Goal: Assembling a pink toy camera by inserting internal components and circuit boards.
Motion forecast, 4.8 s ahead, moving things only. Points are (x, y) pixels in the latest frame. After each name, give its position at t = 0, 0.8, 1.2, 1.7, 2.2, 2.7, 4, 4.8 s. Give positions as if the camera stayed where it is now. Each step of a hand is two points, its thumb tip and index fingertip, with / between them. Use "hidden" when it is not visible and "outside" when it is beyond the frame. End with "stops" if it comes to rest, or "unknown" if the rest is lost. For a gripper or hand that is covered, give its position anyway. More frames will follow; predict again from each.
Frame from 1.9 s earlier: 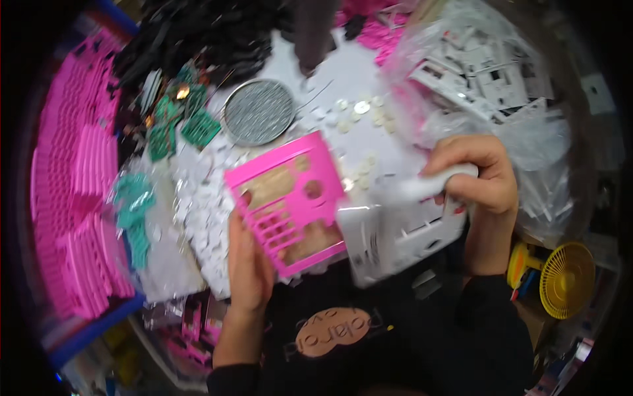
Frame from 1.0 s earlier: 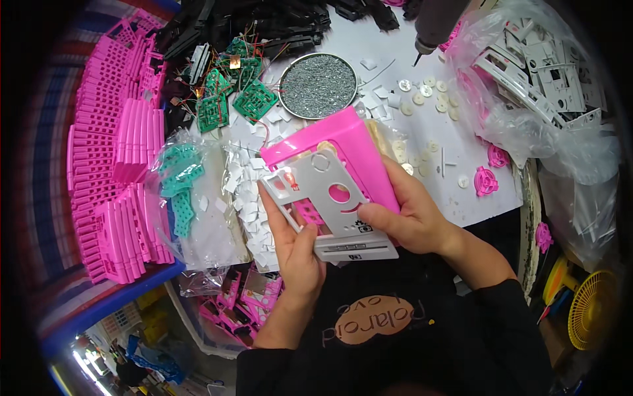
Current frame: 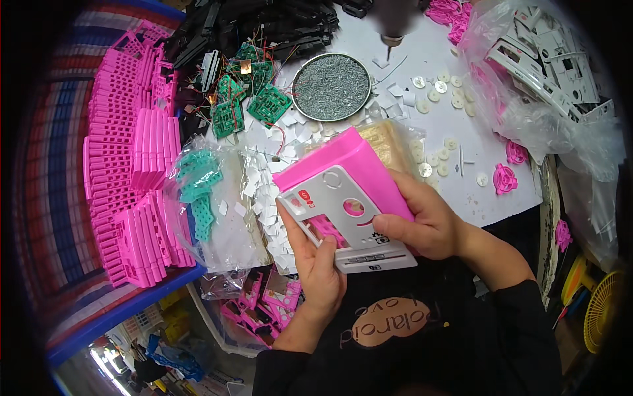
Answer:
pink plastic toy housing: (344, 190) (334, 186) (322, 197) (328, 172) (356, 187) (362, 191) (358, 184) (358, 184)
grey printed faceplate: (342, 218) (325, 207) (322, 217) (330, 185) (356, 184) (360, 188) (356, 179) (356, 179)
left hand: (333, 235)/(284, 196) (299, 230)/(262, 201) (244, 202)/(268, 186) (274, 214)/(305, 201) (322, 221)/(332, 200) (350, 257)/(355, 235) (381, 204)/(391, 223) (344, 215)/(336, 210)
right hand: (374, 225)/(356, 189) (386, 254)/(365, 202) (387, 265)/(371, 216) (393, 228)/(385, 183) (404, 159)/(382, 146) (390, 186)/(366, 146) (387, 217)/(389, 205) (389, 179)/(394, 178)

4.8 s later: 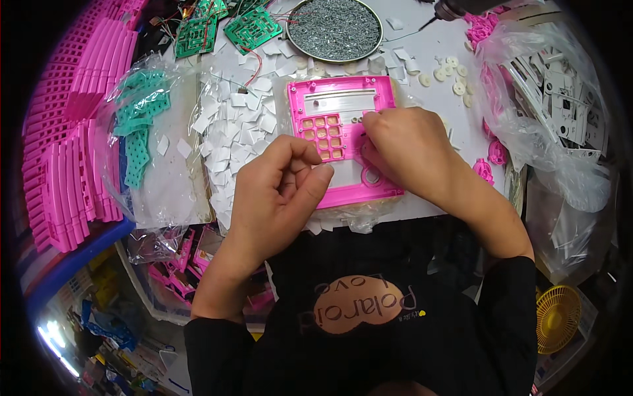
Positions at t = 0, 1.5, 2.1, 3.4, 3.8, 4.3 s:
dark electric screwdriver: (465, 7) (520, 52) hidden (514, 36) hidden hidden
left hand: (324, 171)/(314, 163) (360, 148)/(357, 139) (353, 201)/(358, 192) (358, 191)/(356, 187) (352, 183)/(358, 175) (347, 169)/(353, 158)
right hand: (375, 142)/(381, 142) (504, 35)/(493, 7) (376, 145)/(383, 140) (377, 133)/(376, 127) (410, 108)/(420, 90) unknown

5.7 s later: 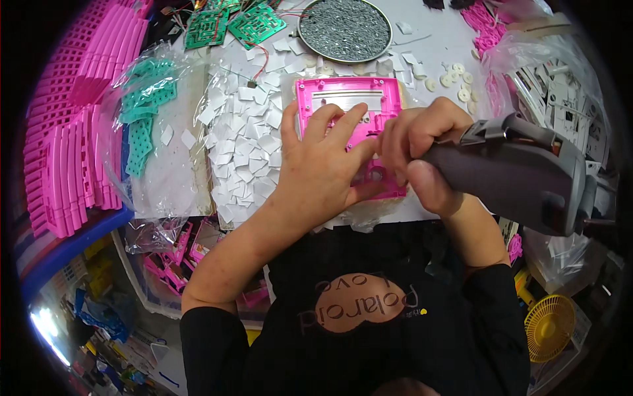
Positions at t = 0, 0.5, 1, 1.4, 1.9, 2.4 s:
dark electric screwdriver: (504, 173) (495, 156) (528, 112) (535, 65) hidden hidden
teal rubber keypad: hidden hidden (127, 157) (131, 140) (338, 212) (328, 146)
left hand: (382, 187)/(371, 148) (377, 183)/(367, 140) (270, 141)/(250, 116) (145, 148)/(136, 151) (308, 192)/(336, 198) (281, 206)/(293, 181)
right hand: (389, 168)/(418, 143) (403, 155)/(417, 130) (533, 135)/(494, 72) (529, 57)/(522, 25) (360, 208)/(332, 193) (346, 149)/(345, 134)

